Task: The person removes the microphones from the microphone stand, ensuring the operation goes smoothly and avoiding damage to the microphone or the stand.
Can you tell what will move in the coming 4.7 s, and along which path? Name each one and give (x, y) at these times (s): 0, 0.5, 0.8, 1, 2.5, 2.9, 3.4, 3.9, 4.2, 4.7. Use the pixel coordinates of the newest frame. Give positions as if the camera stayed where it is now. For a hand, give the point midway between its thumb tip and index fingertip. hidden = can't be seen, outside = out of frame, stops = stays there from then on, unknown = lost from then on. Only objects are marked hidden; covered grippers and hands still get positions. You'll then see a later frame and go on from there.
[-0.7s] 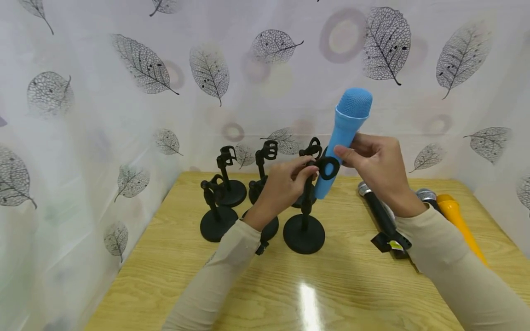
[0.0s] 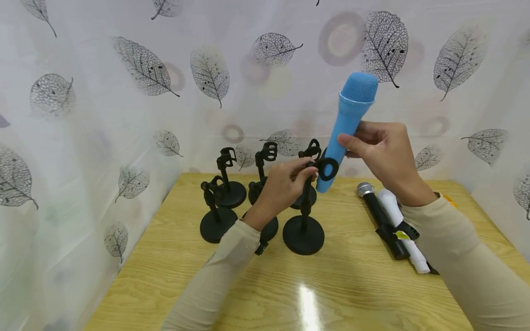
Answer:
blue microphone: (346, 128) (356, 112) (357, 108) (360, 109) (400, 88) (382, 123) (366, 168) (360, 197) (358, 208) (359, 218)
right hand: (340, 130) (348, 116) (350, 113) (351, 113) (394, 92) (380, 121) (364, 158) (355, 187) (354, 202) (356, 209)

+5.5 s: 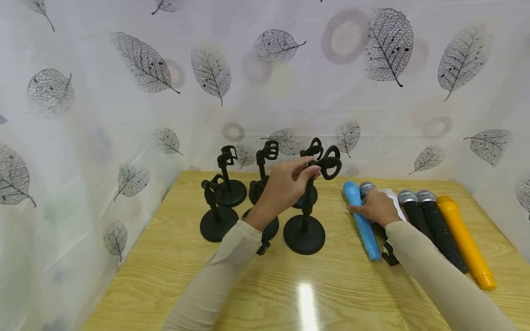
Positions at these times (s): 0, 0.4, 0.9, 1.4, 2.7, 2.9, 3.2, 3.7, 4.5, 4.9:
left hand: (318, 164) (319, 163) (315, 162) (316, 163) (316, 171) (316, 172) (315, 174) (315, 176) (314, 180) (313, 186)
right hand: (358, 211) (362, 208) (358, 165) (342, 155) (334, 163) (334, 165) (333, 168) (333, 170) (332, 174) (330, 180)

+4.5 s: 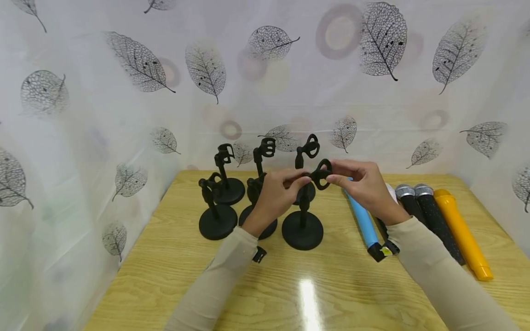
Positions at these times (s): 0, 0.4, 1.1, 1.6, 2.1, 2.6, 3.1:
left hand: (310, 176) (309, 182) (309, 188) (309, 188) (309, 199) (310, 203) (309, 197)
right hand: (328, 170) (326, 176) (324, 183) (324, 184) (325, 186) (331, 195) (334, 198)

